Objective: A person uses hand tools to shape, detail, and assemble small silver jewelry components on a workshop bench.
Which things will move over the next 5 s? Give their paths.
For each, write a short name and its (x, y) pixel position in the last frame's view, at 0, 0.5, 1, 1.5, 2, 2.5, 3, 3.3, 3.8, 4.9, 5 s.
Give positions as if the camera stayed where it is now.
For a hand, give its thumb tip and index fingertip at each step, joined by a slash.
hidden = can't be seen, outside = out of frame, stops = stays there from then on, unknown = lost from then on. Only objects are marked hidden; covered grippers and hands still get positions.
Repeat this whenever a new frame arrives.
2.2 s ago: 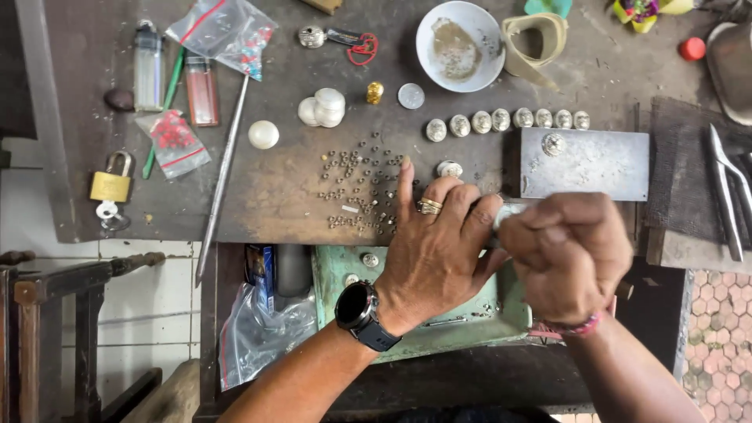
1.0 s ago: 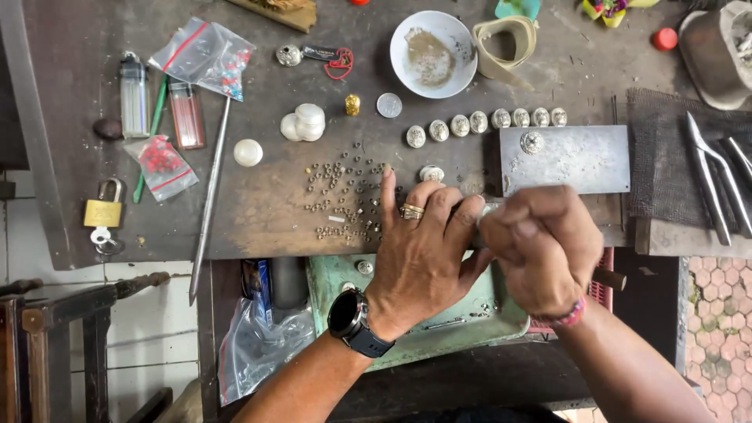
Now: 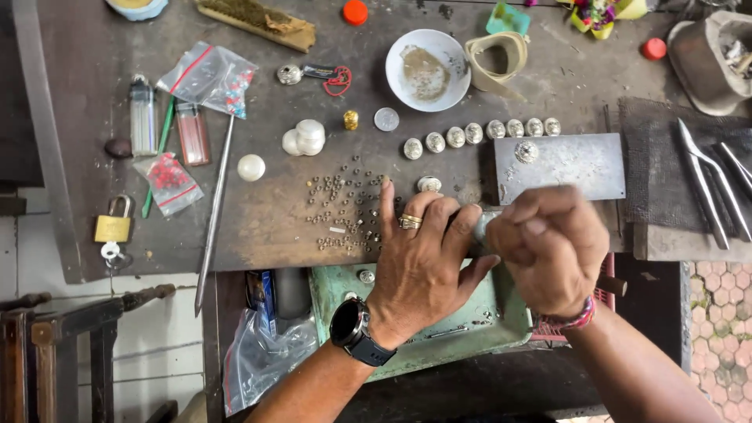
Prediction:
right hand: (524, 218)/(515, 228) (542, 209)/(527, 209) (533, 198)/(523, 199) (529, 215)/(518, 225) (518, 213)/(506, 219) (529, 204)/(514, 213) (522, 220)/(513, 229) (525, 218)/(515, 228) (526, 205)/(513, 212) (539, 200)/(522, 207) (532, 204)/(518, 209)

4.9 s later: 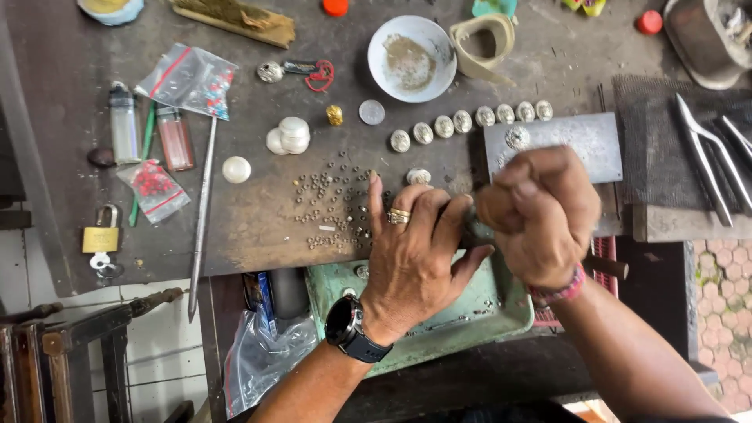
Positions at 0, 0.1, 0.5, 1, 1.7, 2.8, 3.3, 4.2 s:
right hand: (525, 189)/(508, 198) (518, 194)/(503, 200) (515, 208)/(502, 218) (512, 197)/(496, 205) (511, 209)/(499, 221) (505, 203)/(492, 215) (511, 189)/(498, 202) (575, 181)/(554, 178)

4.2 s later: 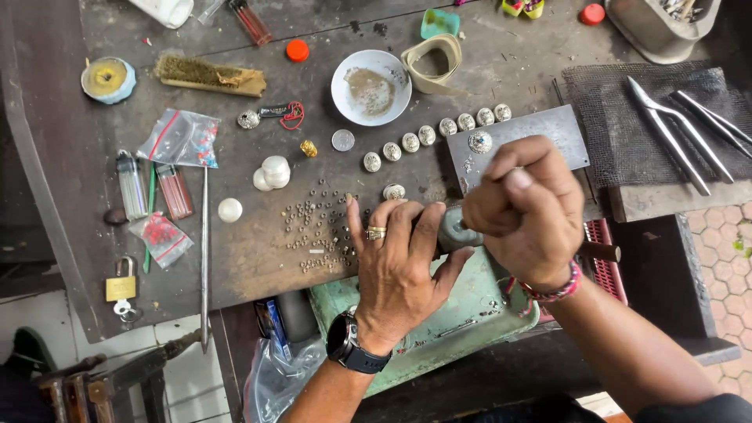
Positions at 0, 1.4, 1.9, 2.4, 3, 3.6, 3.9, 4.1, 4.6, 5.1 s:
dark brown rod tool: (465, 224) hidden hidden (511, 89) (474, 221) hidden hidden hidden hidden hidden
left hand: (473, 247)/(439, 210) (465, 256)/(429, 214) (462, 256)/(429, 212) (472, 251)/(437, 209) (470, 249)/(436, 215) (465, 247)/(434, 205) (459, 242)/(431, 206) (459, 241)/(432, 205) (460, 248)/(431, 208) (468, 251)/(436, 211)

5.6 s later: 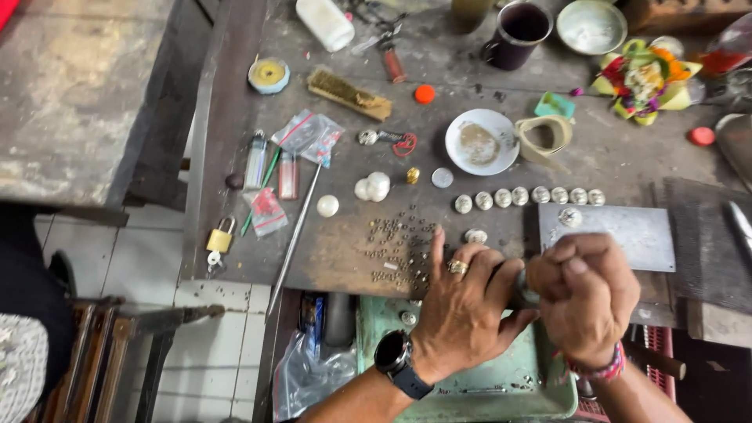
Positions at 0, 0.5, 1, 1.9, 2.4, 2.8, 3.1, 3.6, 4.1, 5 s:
right hand: (574, 262)/(559, 263) (573, 271)/(558, 271) (570, 262)/(559, 262) (566, 268)/(553, 273) (578, 256)/(561, 258) (575, 273)/(559, 279) (569, 273)/(554, 280) (577, 265)/(562, 267) stops

